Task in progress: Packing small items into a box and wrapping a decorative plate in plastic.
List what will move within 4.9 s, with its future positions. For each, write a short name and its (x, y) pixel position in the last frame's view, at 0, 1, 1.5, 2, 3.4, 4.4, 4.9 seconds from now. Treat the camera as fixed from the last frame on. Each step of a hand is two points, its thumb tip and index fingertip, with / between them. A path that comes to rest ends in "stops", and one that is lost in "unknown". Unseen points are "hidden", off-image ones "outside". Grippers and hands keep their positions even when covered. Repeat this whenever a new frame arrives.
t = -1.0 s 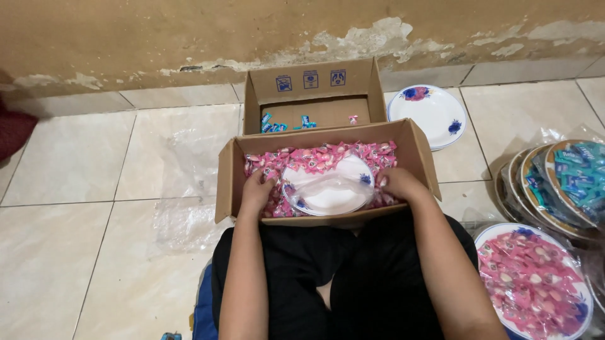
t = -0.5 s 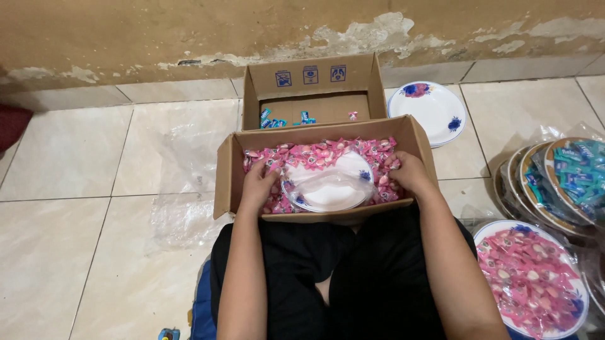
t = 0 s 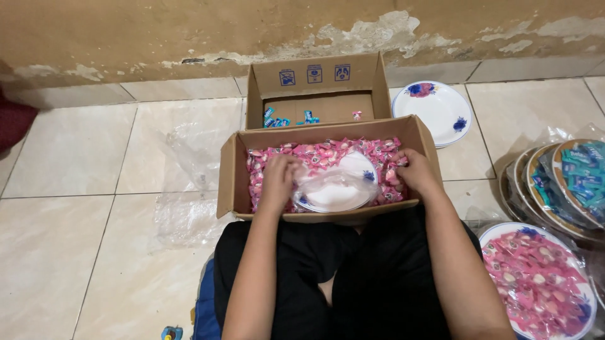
pink wrapped candy: (401, 161) (366, 171) hidden hidden hidden hidden hidden
pink wrapped candy: hidden hidden hidden (283, 175) (331, 199) hidden hidden
pink wrapped candy: hidden hidden hidden hidden (384, 176) (381, 165) (350, 182)
left hand: (295, 166)/(300, 163) (276, 170)/(277, 167) (285, 167)/(283, 156) (280, 166)/(285, 157) (332, 204)/(342, 193) (283, 149)/(285, 147) (274, 158)/(274, 152)
right hand: (393, 176)/(386, 166) (379, 176)/(372, 166) (384, 174)/(381, 159) (389, 178)/(377, 167) (387, 175)/(382, 169) (384, 168)/(380, 157) (357, 180)/(352, 172)

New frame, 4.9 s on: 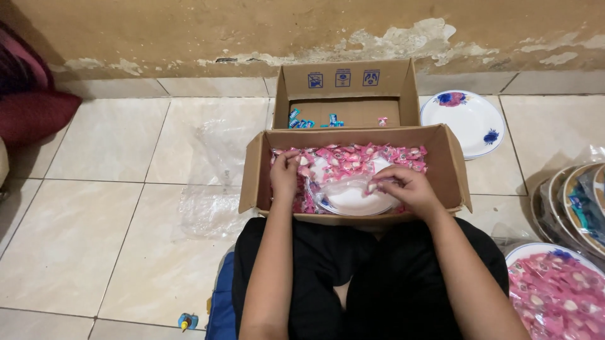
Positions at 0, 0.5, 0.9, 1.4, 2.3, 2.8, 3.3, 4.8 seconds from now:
pink wrapped candy: hidden (291, 158) (310, 166) (352, 205) hidden hidden hidden hidden
pink wrapped candy: hidden hidden hidden (395, 158) (400, 154) (386, 178) hidden hidden
pink wrapped candy: hidden hidden hidden hidden hidden hidden (304, 160) (356, 193)
left hand: (297, 158)/(297, 153) (298, 158)/(292, 148) (319, 163)/(313, 151) (358, 202)/(362, 197) (329, 162)/(336, 154) (314, 148)/(318, 141) (297, 156)/(297, 150) (357, 202)/(365, 183)
right hand: (379, 186)/(375, 177) (398, 152)/(395, 144) (375, 177)/(372, 173) (392, 167)/(389, 159) (405, 159)/(410, 149) (393, 178)/(390, 168) (387, 170)/(381, 168) (406, 171)/(405, 164)

